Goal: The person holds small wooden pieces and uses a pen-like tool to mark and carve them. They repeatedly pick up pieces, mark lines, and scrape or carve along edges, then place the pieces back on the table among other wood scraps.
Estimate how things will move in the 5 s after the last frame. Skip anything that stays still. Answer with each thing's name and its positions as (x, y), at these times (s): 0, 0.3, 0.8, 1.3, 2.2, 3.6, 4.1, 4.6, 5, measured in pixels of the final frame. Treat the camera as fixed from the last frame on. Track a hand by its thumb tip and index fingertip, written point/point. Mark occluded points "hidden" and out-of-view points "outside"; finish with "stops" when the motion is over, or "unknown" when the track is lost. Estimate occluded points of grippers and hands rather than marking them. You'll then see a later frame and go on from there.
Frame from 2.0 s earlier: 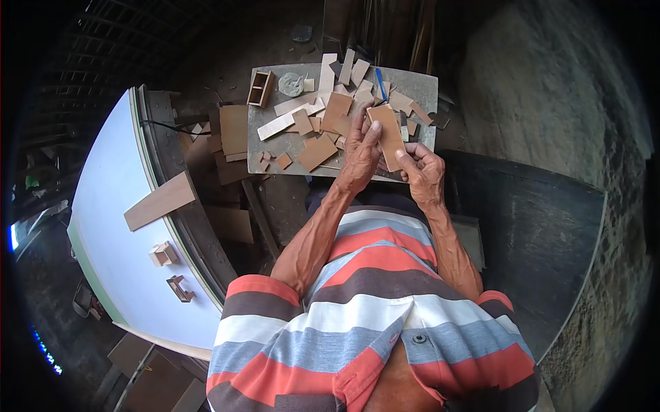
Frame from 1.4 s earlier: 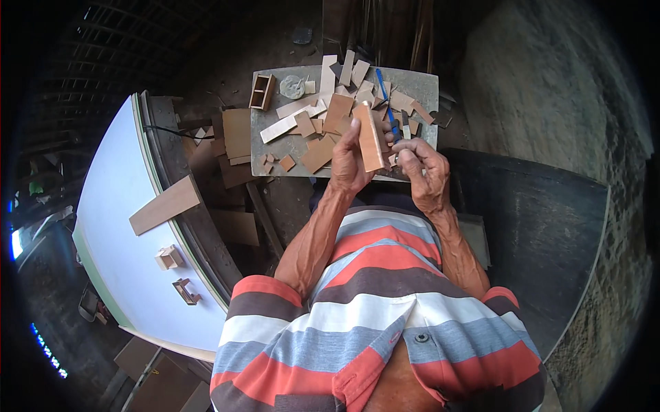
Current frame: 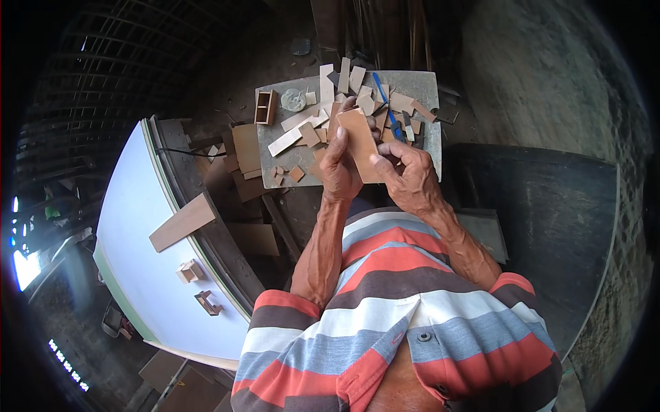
layered light-brown wooden piece: (361, 146) (367, 146) (367, 140) (369, 142) (372, 144) (378, 139) stops
left hand: (339, 129)/(350, 102) (335, 125)/(350, 101) (353, 131)/(360, 104) (359, 144)/(363, 108) unknown
right hand: (373, 157)/(379, 155) (381, 158)/(384, 159) (391, 163)/(395, 161) (393, 175)/(396, 168) (397, 177)/(399, 170) (403, 169)/(404, 164) stops

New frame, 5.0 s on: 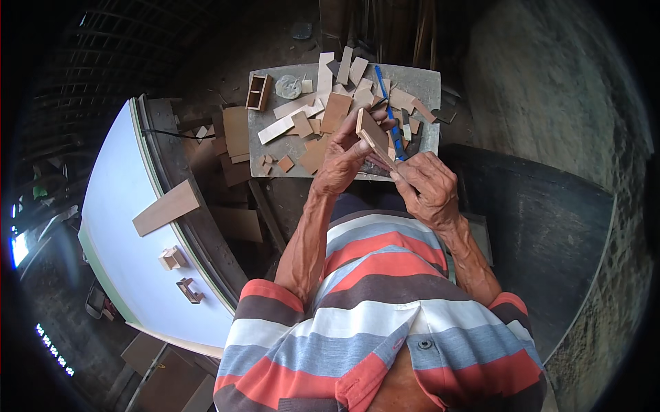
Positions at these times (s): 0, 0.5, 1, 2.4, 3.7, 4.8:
layered light-brown wooden piece: (374, 137) (374, 139) (384, 150) (389, 144) (396, 150) (398, 149)
left hand: (370, 144)/(368, 104) (370, 145)/(369, 106) (371, 139)/(372, 117) (376, 137)/(378, 127) (384, 144)/(380, 131) (338, 154)/(338, 129)
right hand: (400, 175)/(401, 167) (398, 175)/(399, 169) (402, 174)/(405, 171) (406, 159)/(403, 151) (406, 170)/(408, 158) (401, 168)/(401, 149)

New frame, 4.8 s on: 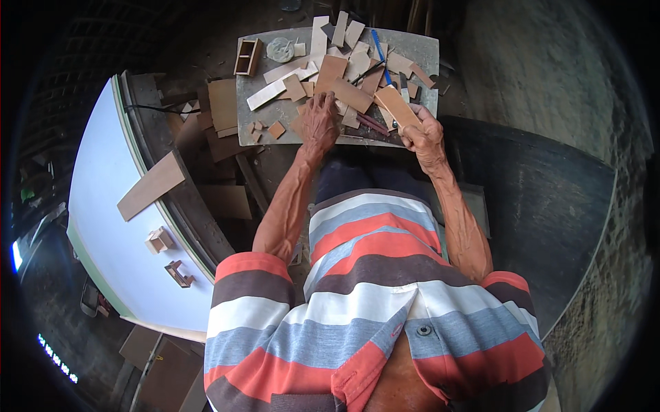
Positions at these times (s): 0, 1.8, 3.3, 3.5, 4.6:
layered light-brown wooden piece: (399, 110) (384, 120) (338, 114) (342, 115) (341, 131)
black pen: (368, 74) (368, 74) (444, 89) (449, 113) (407, 161)
left hand: (332, 119)/(333, 93) (379, 136)/(380, 107) (340, 130)/(324, 107) (341, 132)/(327, 105) (339, 148)/(328, 120)
right hand: (403, 129)/(401, 110) (395, 132)/(390, 106) (438, 92)/(430, 76) (457, 107)/(443, 91) (371, 147)/(372, 143)

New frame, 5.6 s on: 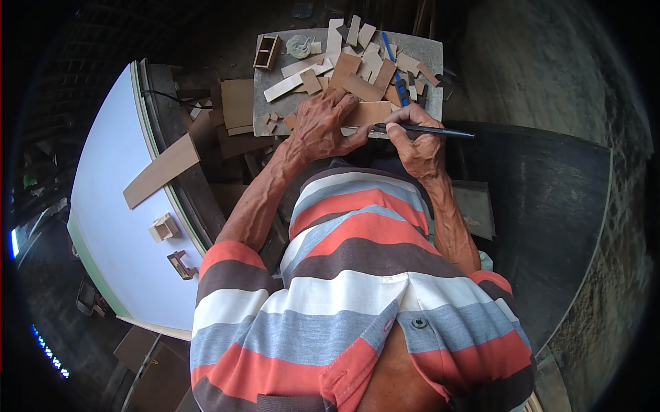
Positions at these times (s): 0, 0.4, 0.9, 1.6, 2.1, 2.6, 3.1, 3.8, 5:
layered light-brown wooden piece: (365, 114) (361, 113) (328, 129) (324, 126) (351, 96) (365, 94) (363, 105) (374, 84) (363, 89)
flat brown plywood rectangle: (362, 89) (362, 89) (362, 89) (365, 77) (398, 93) (413, 92) (399, 87) (378, 100) (397, 85)
black pen: (426, 130) (444, 126) (421, 118) (378, 101) (432, 118) (449, 124) (422, 127) (427, 133) (439, 132)
left hand: (360, 131)/(354, 102) (361, 130)/(348, 109) (329, 134)/(327, 134) (330, 129)/(329, 129) (361, 106)/(357, 99) (373, 102)/(370, 99) (360, 83)/(371, 93) (371, 96)/(368, 94) (366, 93)/(369, 87)
right hand: (391, 124)/(392, 123) (419, 103)/(408, 101) (411, 109)/(412, 112) (370, 98)/(376, 87) (410, 99)/(397, 102) (424, 100)/(409, 98) (397, 115)/(408, 91) (400, 113)/(400, 115) (413, 110)/(409, 108)

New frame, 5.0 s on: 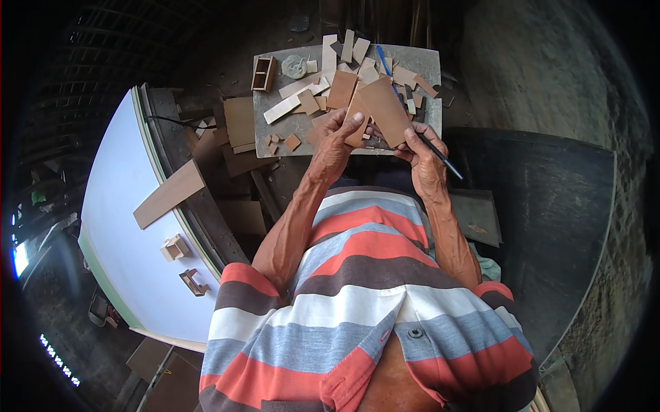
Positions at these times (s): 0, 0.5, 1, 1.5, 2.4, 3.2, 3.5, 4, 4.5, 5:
layered light-brown wooden piece: (357, 111) (368, 96) (368, 97) (368, 96) (376, 95) (378, 95) (378, 95) (379, 95) (378, 95) (379, 112)
flat brown plywood rectangle: (387, 112) (368, 126) (372, 140) (375, 135) (378, 132) (380, 133) (380, 133) (380, 133) (378, 133) (364, 145)
black pen: (435, 151) (413, 161) (420, 155) (419, 157) (423, 163) (424, 163) (424, 164) (423, 163) (422, 162) (448, 155)
left hand: (360, 116)/(363, 109) (373, 125)/(368, 111) (348, 107)/(369, 104) (353, 119)/(367, 102) (362, 125)/(375, 105) (362, 126)/(375, 107) (372, 124)/(373, 106) (372, 122)/(375, 106) (373, 120)/(374, 107) (367, 130)/(370, 122)
right hand: (409, 130)/(405, 127) (383, 144)/(383, 140) (386, 140)/(383, 140) (386, 136)/(387, 137) (389, 135)/(394, 133) (391, 135)/(395, 133) (390, 135)/(394, 134) (390, 134)/(394, 134) (388, 135)/(393, 133) (427, 131)/(420, 123)

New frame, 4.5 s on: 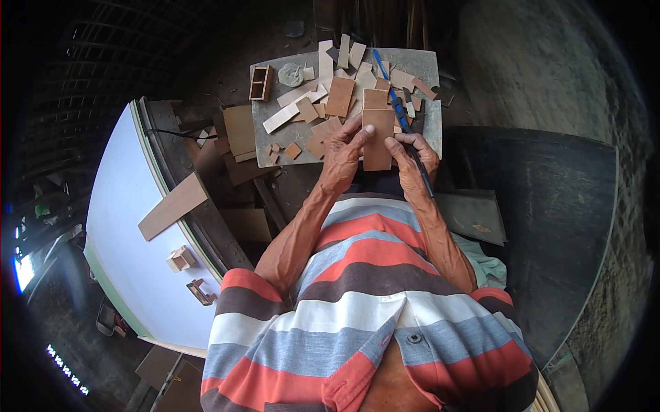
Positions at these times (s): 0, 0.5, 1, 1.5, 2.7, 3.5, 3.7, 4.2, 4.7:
layered light-brown wooden piece: (375, 102) (378, 119) (377, 129) (374, 130) (324, 127) (326, 128) (331, 133) (338, 132) (348, 132)
flat brown plywood rectangle: (377, 140) (363, 152) (357, 159) (354, 160) (366, 117) stops
black pen: (422, 170) (447, 163) (412, 152) (399, 148) (392, 109) (391, 116) (374, 123) (354, 97) (354, 97)
left hand: (372, 128)/(372, 115) (366, 138)/(368, 129) (363, 149)/(366, 143) (360, 150)/(364, 144) (321, 130)/(325, 124) (324, 131)/(329, 125) (330, 136)/(331, 130) (337, 133)/(339, 128) (349, 134)/(348, 131)
right hand: (387, 142)/(393, 140) (426, 137)/(418, 129) (386, 140)/(388, 135) (377, 139)/(379, 136) (376, 107)/(379, 115) (377, 116)/(377, 123) (372, 115)/(386, 127) (398, 124)/(412, 117) (407, 123)/(418, 115)

